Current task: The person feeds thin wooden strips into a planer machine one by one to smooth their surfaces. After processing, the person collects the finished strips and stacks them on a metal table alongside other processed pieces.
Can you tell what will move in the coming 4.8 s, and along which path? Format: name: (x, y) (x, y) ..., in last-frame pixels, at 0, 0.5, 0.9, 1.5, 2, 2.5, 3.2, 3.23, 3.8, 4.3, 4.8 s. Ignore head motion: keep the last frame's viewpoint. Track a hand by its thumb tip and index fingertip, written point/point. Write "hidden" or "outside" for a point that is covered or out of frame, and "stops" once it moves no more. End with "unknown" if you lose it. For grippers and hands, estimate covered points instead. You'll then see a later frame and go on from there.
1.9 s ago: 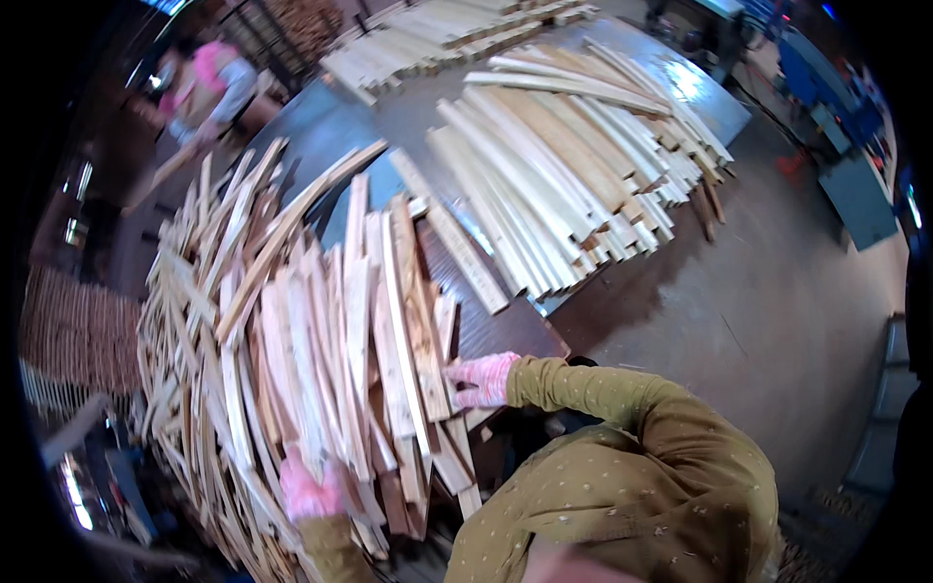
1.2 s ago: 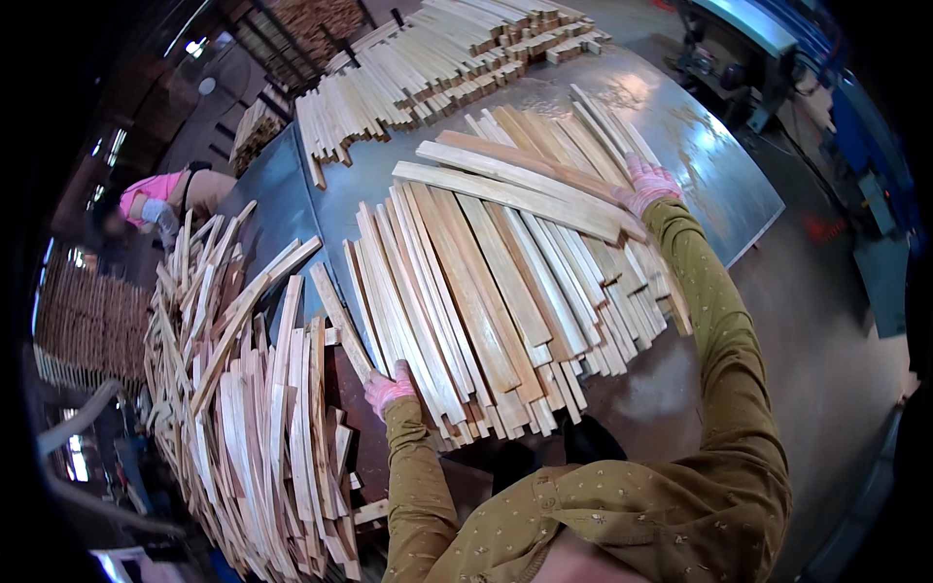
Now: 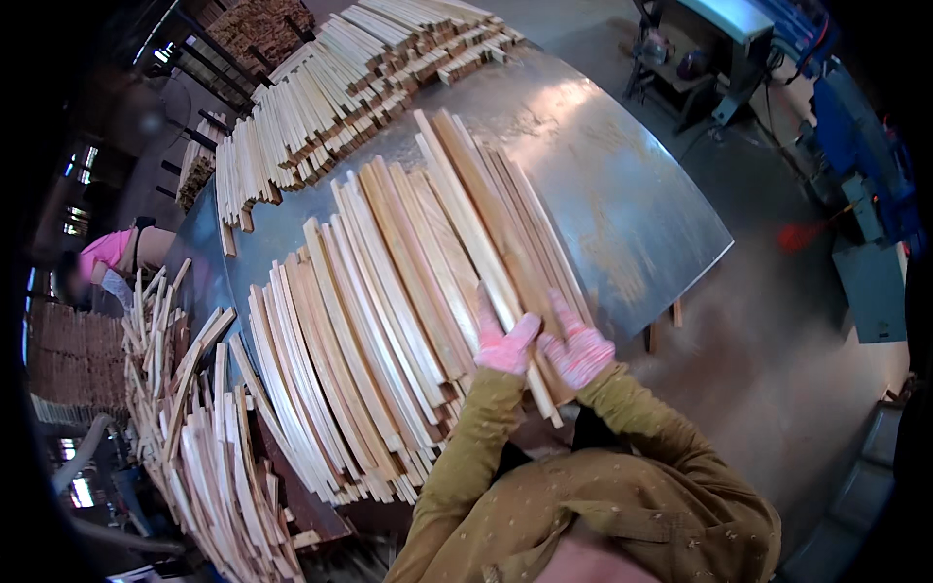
pale and brown wooden strips: (493, 255) (641, 212) (644, 183) (659, 174) (664, 175) (664, 175) (664, 175) (664, 175) hidden hidden hidden
bunch of pale wooden strips: (539, 240) (539, 240) (537, 237) (645, 190) (645, 190) (645, 190) (645, 190) (645, 190) (645, 190) (645, 190) hidden
tan wooden strip: hidden hidden hidden (486, 255) (497, 264) (623, 214) (623, 214) (623, 214) (623, 214) (616, 209) hidden
bunch of tan wooden strips: hidden hidden hidden hidden hidden (486, 262) (482, 286) (484, 285) (541, 247) (562, 241) (616, 226)
left hand: (533, 314)/(485, 283) (630, 287)/(592, 285) (576, 270)/(521, 245) (554, 271)/(495, 256) (517, 278)/(477, 249) (583, 246)/(538, 232) (460, 304)/(433, 281) (460, 304)/(432, 281) (562, 278)/(515, 258) (594, 280)/(542, 253) (646, 257)/(597, 236)
right hand: (542, 345)/(557, 293) (661, 293)/(680, 253) (668, 254)/(683, 215) (673, 257)/(688, 213) (670, 256)/(682, 217) (672, 221)/(682, 186) (498, 327)/(512, 295) (495, 323)/(508, 295) (566, 246)/(571, 240) (645, 316)/(669, 282) (709, 342)/(721, 317)

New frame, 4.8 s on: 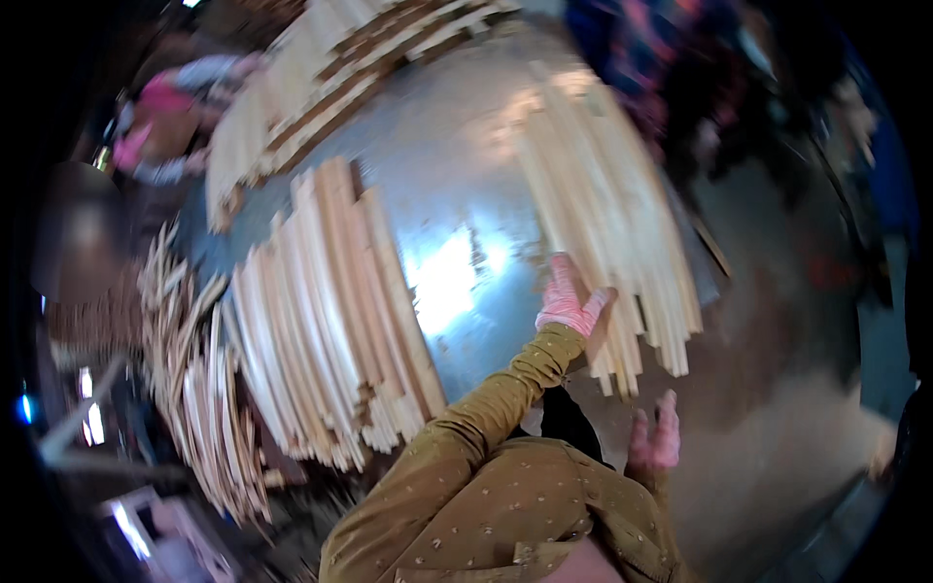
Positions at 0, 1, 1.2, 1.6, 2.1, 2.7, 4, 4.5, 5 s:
few long wooden strips: hidden (392, 295) (396, 298) (435, 296) (541, 254) (539, 237) hidden hidden hidden
small bunch of wooden strips: hidden hidden hidden (381, 299) (389, 318) (383, 303) (481, 287) (532, 266) (532, 266)
flat tan wooden strip: hidden hidden hidden hidden hidden hidden (385, 320) (379, 312) (420, 306)
left hand: (597, 294)/(547, 258) (396, 313)/(345, 294) (401, 314)/(358, 301) (398, 325)/(386, 313) (540, 318)/(527, 293) (417, 346)/(371, 325) (517, 316)/(461, 293) (422, 336)/(383, 327) (322, 376)/(311, 368)
right hand: (635, 412)/(662, 388) (399, 348)/(414, 311) (404, 349)/(418, 307) (446, 337)/(455, 308) (559, 322)/(580, 285) (560, 322)/(562, 283) (567, 341)/(572, 300) (524, 395)/(518, 365) (428, 334)/(436, 309)

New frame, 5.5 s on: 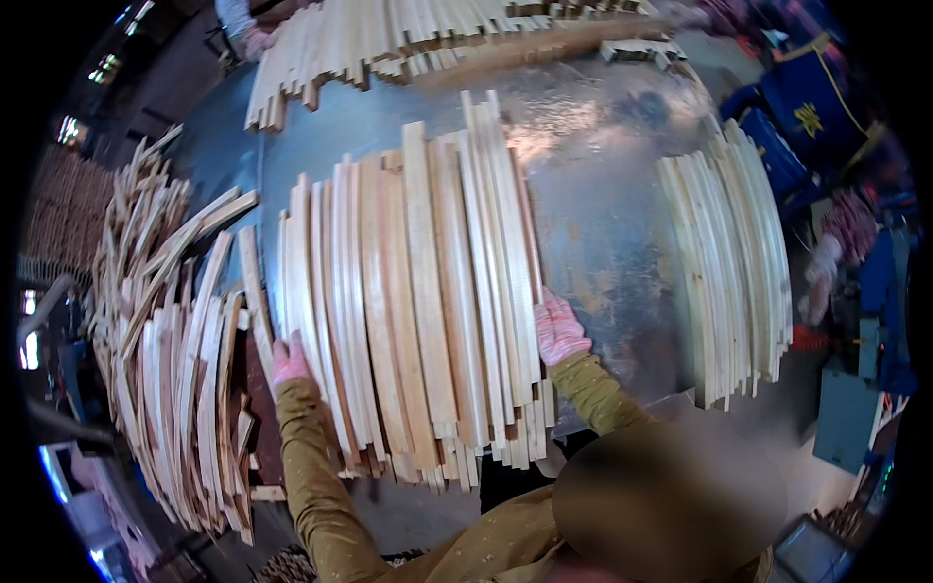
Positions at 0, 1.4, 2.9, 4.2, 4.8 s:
large batch of wooden strips: (415, 299) (680, 324) (610, 339) (606, 339) (565, 342)
narrow bundle of pale strips: hidden hidden hidden (700, 319) (633, 305)
left hand: (295, 349)/(284, 333) (516, 359)/(450, 348) (504, 359)/(469, 355) (705, 354)/(664, 332) (558, 353)/(488, 321)
right hand: (541, 305)/(541, 287) (656, 351)/(697, 301) (707, 284)/(723, 266) (684, 411)/(700, 342) (624, 360)/(643, 300)

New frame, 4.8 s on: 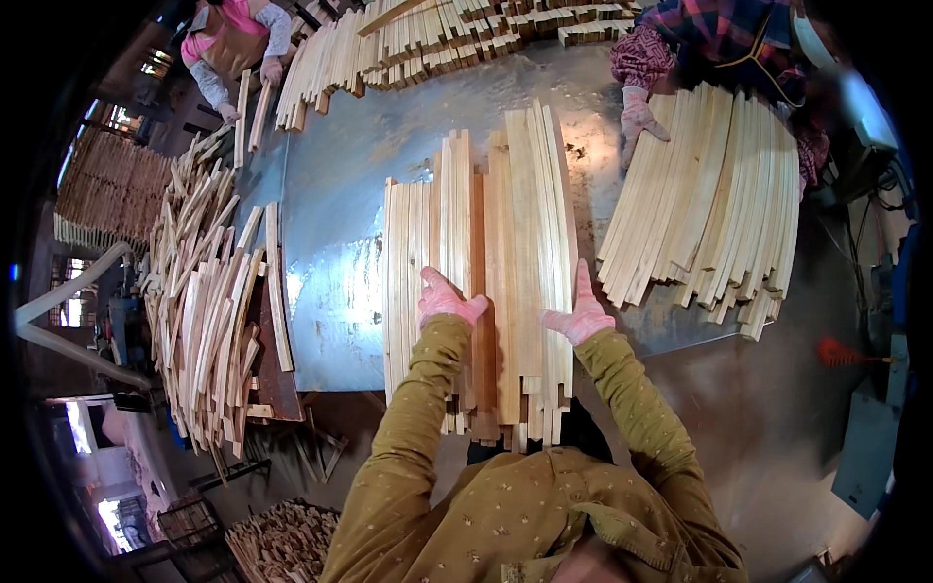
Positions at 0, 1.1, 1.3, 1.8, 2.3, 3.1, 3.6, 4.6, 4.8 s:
narrow bundle of pale strips: (554, 262) (677, 245) stops
reddish wooden strip: hidden (524, 243) (524, 243) (516, 247) (373, 292) (400, 297) stops
thin pale wooden strips: hidden hidden hidden hidden (548, 283) (553, 266) (582, 259) (608, 266) (586, 262)
left hand: (482, 303)/(421, 270) (448, 324)/(394, 301) (468, 311)/(414, 282) (532, 305)/(489, 260) (376, 327)/(379, 313) (414, 348)/(389, 333) (527, 327)/(479, 286) (578, 350)/(563, 328) (592, 359)/(578, 349)
right hand: (538, 313)/(579, 263) (672, 307)/(708, 273) (674, 301)/(715, 266) (557, 349)/(583, 309) (563, 323)/(580, 295) (527, 334)/(564, 286) (591, 317)/(603, 287) (605, 301)/(631, 269) (588, 311)/(607, 287)

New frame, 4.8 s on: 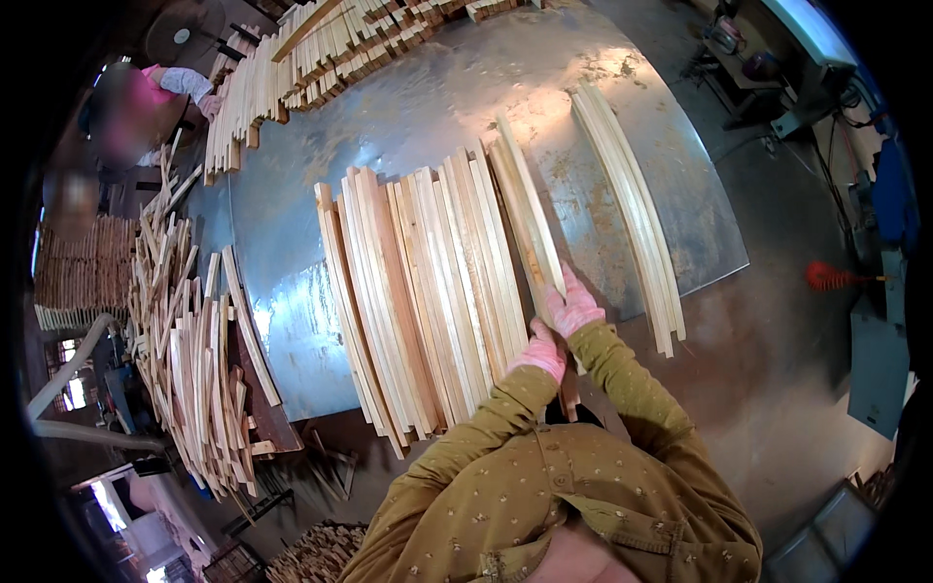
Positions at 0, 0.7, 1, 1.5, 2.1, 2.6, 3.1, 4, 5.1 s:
large batch of wooden strips: (426, 299) (471, 271) (531, 239) (600, 212) (621, 193) (595, 208) (604, 210) (547, 218) (547, 218)
narrow bundle of pale strips: (636, 211) (636, 211) (636, 192) (695, 188) hidden hidden hidden hidden hidden
thin pale wooden strips: (536, 240) (555, 245) hidden hidden hidden hidden hidden hidden hidden
flat pale wooden strip: (246, 328) (246, 328) (246, 328) (246, 328) (246, 328) (246, 328) (246, 328) (246, 328) (290, 294)
left hand: (561, 340)/(547, 330) (390, 330)/(375, 340) (456, 302)/(416, 306) (548, 266)/(487, 258) (581, 267)/(524, 234) (687, 271)/(660, 233) (534, 253)/(482, 241) (315, 372)/(290, 384) (217, 398)/(203, 398)
right hand: (548, 291)/(565, 261) (563, 299)/(592, 261) (655, 240)/(686, 212) (711, 220)/(729, 200) (574, 223)/(598, 200) (701, 222)/(711, 195) (713, 188)/(716, 183) (698, 182)/(685, 160) (328, 320)/(337, 294)

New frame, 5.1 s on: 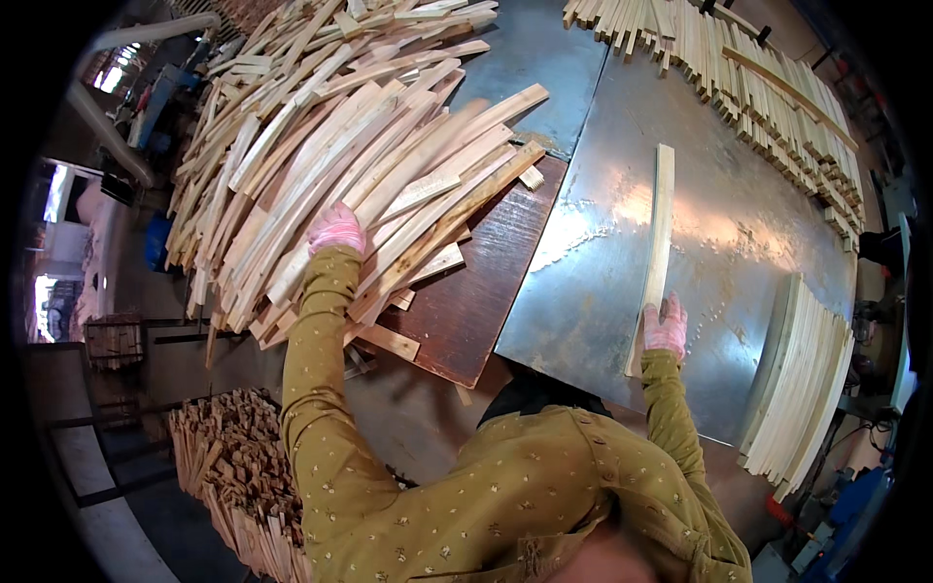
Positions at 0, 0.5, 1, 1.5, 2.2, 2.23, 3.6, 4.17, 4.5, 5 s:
flat pale wooden strip: (656, 255) (658, 258) (654, 267) (727, 322) hidden hidden hidden hidden hidden hidden
light wooden slat: (332, 233) (561, 254) (551, 250) (551, 250) (551, 250) (551, 250) (551, 250) hidden hidden hidden
slim whitish wooden strip: hidden hidden (359, 184) (375, 189) (584, 242) (584, 232) (556, 221) hidden hidden hidden
pinkish wooden slat: hidden hidden hidden hidden hidden hidden (497, 195) (539, 220) (521, 217) (559, 213)
bunch of rough wooden slats: (445, 197) (445, 197) (445, 197) (445, 197) (445, 197) (445, 197) (445, 197) (477, 236) (471, 266) (539, 259)
left hand: (361, 225)/(334, 204) (485, 271)/(472, 243) (356, 210)/(339, 197) (367, 233)/(338, 220) (583, 259)/(569, 245) (553, 246)/(541, 227) (444, 259)/(438, 234) (500, 300)/(475, 257) (444, 268)/(418, 244) (560, 287)/(540, 242)
right hand: (651, 306)/(672, 294) (552, 290)/(560, 276) (642, 313)/(633, 306) (698, 371)/(711, 369) (561, 323)/(583, 280) (562, 321)/(585, 280) (497, 243)/(506, 235) (533, 253)/(564, 256) (519, 258)/(551, 258) (552, 239)/(589, 233)

